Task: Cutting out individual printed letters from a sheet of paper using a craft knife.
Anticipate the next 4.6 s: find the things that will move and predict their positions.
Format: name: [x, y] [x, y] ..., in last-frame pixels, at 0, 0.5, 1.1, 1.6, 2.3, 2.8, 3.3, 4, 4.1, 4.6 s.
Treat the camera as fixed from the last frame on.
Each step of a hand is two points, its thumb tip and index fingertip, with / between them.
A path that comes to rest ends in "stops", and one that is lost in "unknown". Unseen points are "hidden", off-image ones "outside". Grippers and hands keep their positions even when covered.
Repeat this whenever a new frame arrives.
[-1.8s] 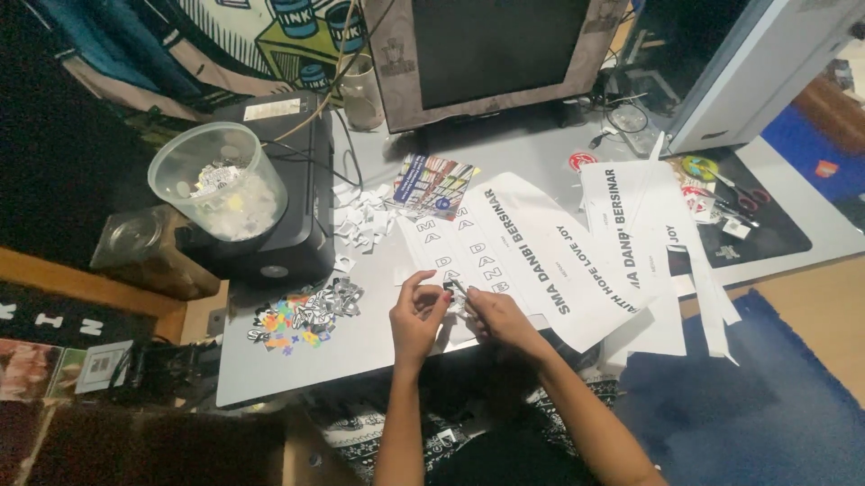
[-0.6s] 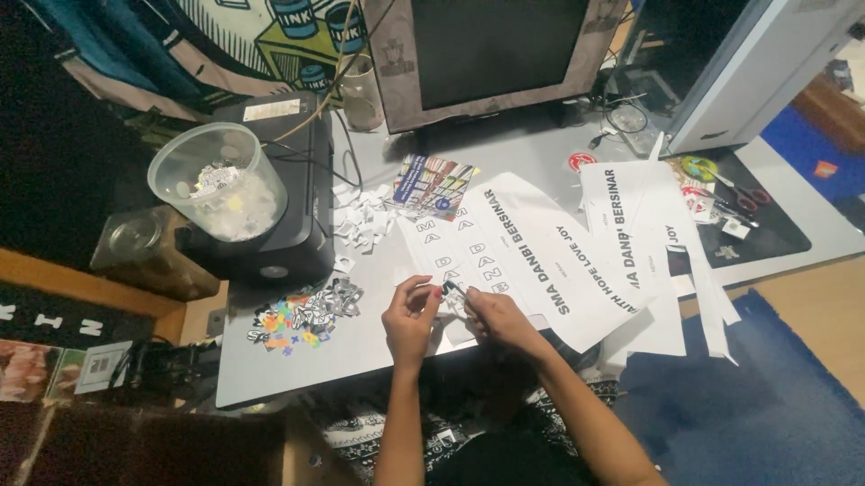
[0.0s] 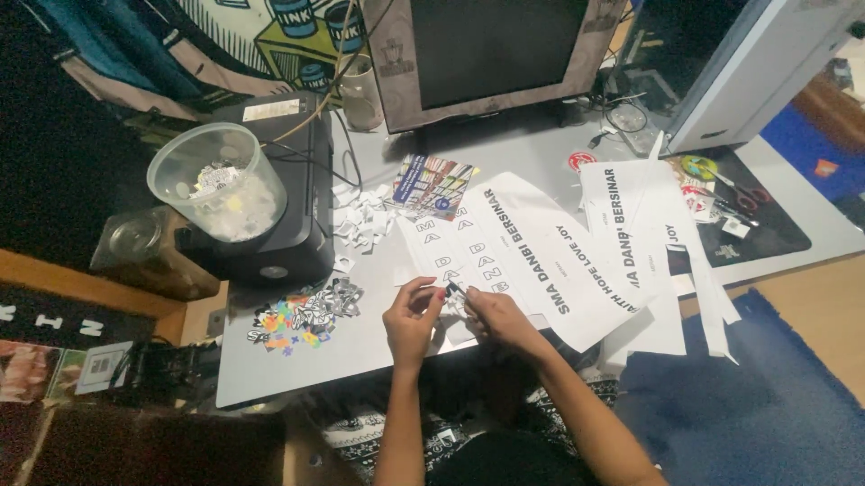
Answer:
left hand: [445, 293]/[434, 280] [440, 290]/[434, 286] [432, 289]/[432, 282] [436, 291]/[436, 282] [438, 293]/[437, 283] [438, 294]/[437, 283] [427, 291]/[428, 282] [438, 294]/[436, 285] stops

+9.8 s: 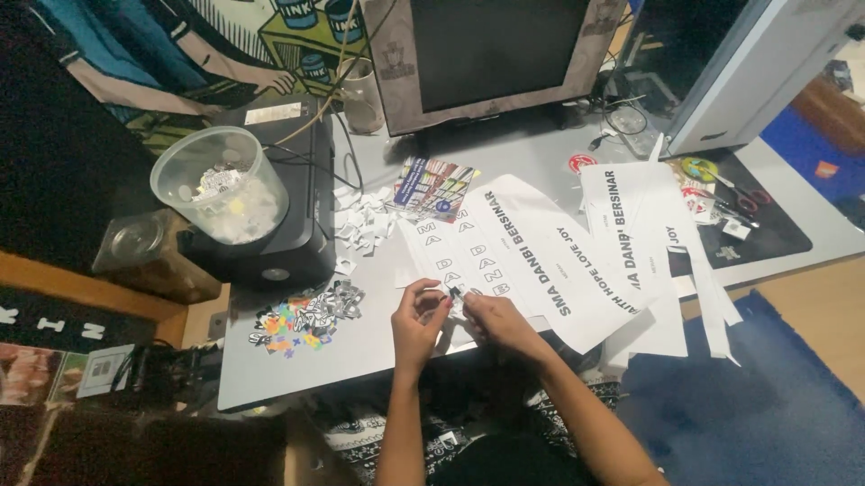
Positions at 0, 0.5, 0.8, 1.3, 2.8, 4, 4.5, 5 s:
black paper letter M: [454, 293] [437, 296] [441, 293] [437, 284] [450, 294] stops
left hand: [451, 298]/[438, 284] [429, 292]/[432, 281] [443, 295]/[429, 284] [438, 296]/[438, 284] [447, 303]/[429, 275] stops

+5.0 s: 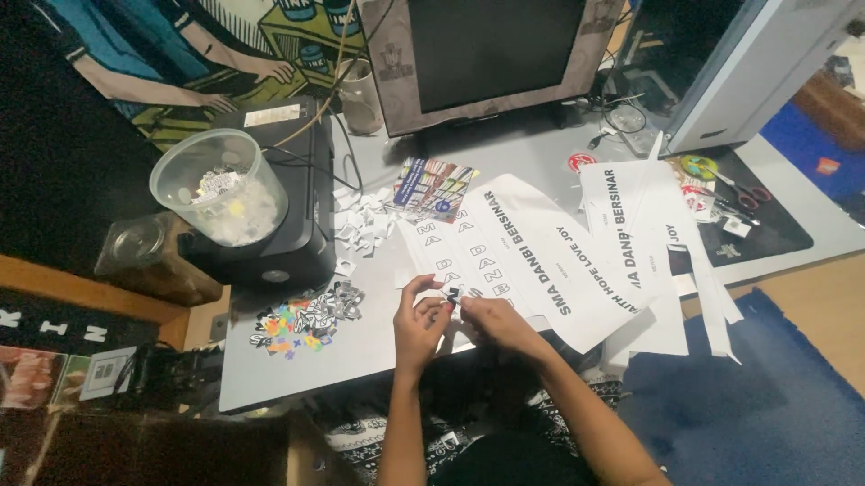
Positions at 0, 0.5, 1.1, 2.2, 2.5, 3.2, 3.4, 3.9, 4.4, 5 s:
black thread snips: [461, 302] [461, 302] [459, 303] [462, 302] [462, 302] [462, 301] [462, 301] [462, 300] [482, 289] [484, 291]
left hand: [449, 307]/[430, 276] [453, 307]/[431, 277] [441, 299]/[441, 291] [446, 301]/[436, 290] [447, 303]/[437, 293] [447, 303]/[437, 292] [448, 302]/[437, 291] [449, 302]/[435, 287] [449, 300]/[448, 290] [460, 303]/[460, 298]
right hand: [463, 302]/[463, 327] [463, 302]/[463, 325] [462, 300]/[463, 325] [461, 301]/[462, 327] [462, 300]/[462, 326] [463, 301]/[461, 327] [462, 301]/[462, 326] [463, 302]/[464, 325] [461, 299]/[464, 299] [459, 308]/[463, 302]

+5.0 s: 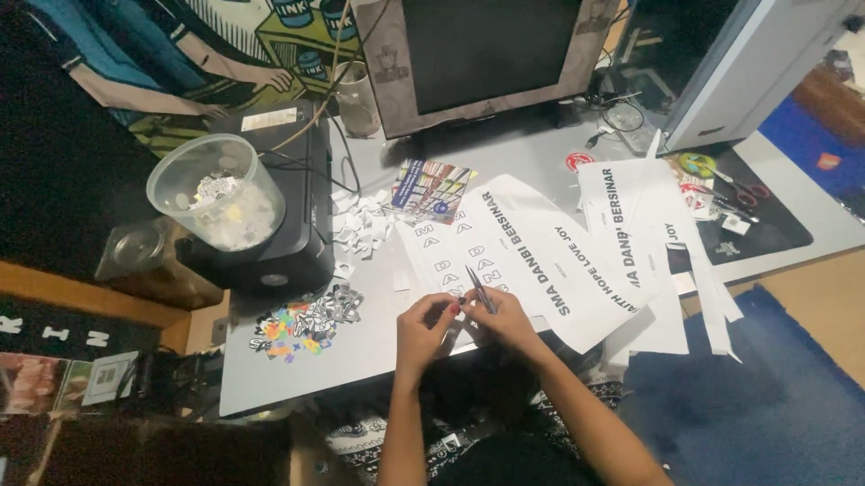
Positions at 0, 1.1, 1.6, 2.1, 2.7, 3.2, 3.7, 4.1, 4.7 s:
black thread snips: [481, 292] [483, 294] [491, 283] [488, 279] [487, 277] [484, 279] [504, 271] [512, 275] [510, 276]
black paper letter M: [458, 304] [459, 303] [453, 295] [439, 293] [322, 301] hidden hidden hidden hidden
bunch of white paper scraps: [459, 320] [459, 320] [459, 320] [459, 320] [459, 320] [459, 320] [438, 309] [413, 312] [381, 315]
left hand: [458, 304]/[457, 299] [459, 307]/[460, 307] [453, 303]/[457, 299] [439, 298]/[437, 289] [323, 312]/[318, 302] [337, 313]/[329, 303] [462, 317]/[452, 295] [450, 305]/[442, 288] [376, 310]/[376, 283]
right hand: [457, 309]/[461, 303] [461, 308]/[463, 301] [470, 294]/[470, 290] [475, 290]/[470, 290] [473, 291]/[469, 291] [471, 294]/[467, 296] [498, 273]/[484, 282] [504, 270]/[490, 276] [504, 269]/[487, 275]

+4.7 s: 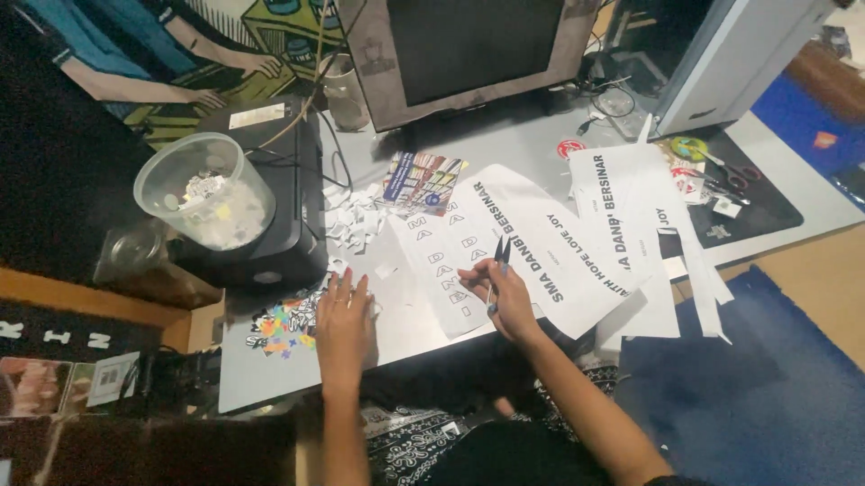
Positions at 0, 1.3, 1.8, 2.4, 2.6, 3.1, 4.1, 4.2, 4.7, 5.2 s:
black thread snips: [499, 266] [499, 265] [484, 272] [475, 280] [459, 285] [459, 291] stops
paper piece with black letter S: hidden [443, 293] [451, 284] [432, 279] [439, 280] [444, 285] stops
left hand: [365, 304]/[365, 277] [459, 290]/[448, 289] [449, 291]/[454, 268] [426, 289]/[422, 273] [433, 290]/[427, 280] [443, 297]/[436, 291] [438, 294]/[436, 288] [436, 291]/[434, 287] [434, 292]/[433, 287] [428, 289]/[428, 286]
right hand: [492, 260]/[476, 266] [490, 257]/[476, 266] [454, 288]/[459, 281] [484, 267]/[458, 285] [461, 275]/[453, 301] [461, 281]/[462, 306] [462, 280]/[461, 305] [463, 282]/[461, 304] [458, 284]/[462, 308] [457, 287]/[463, 310]

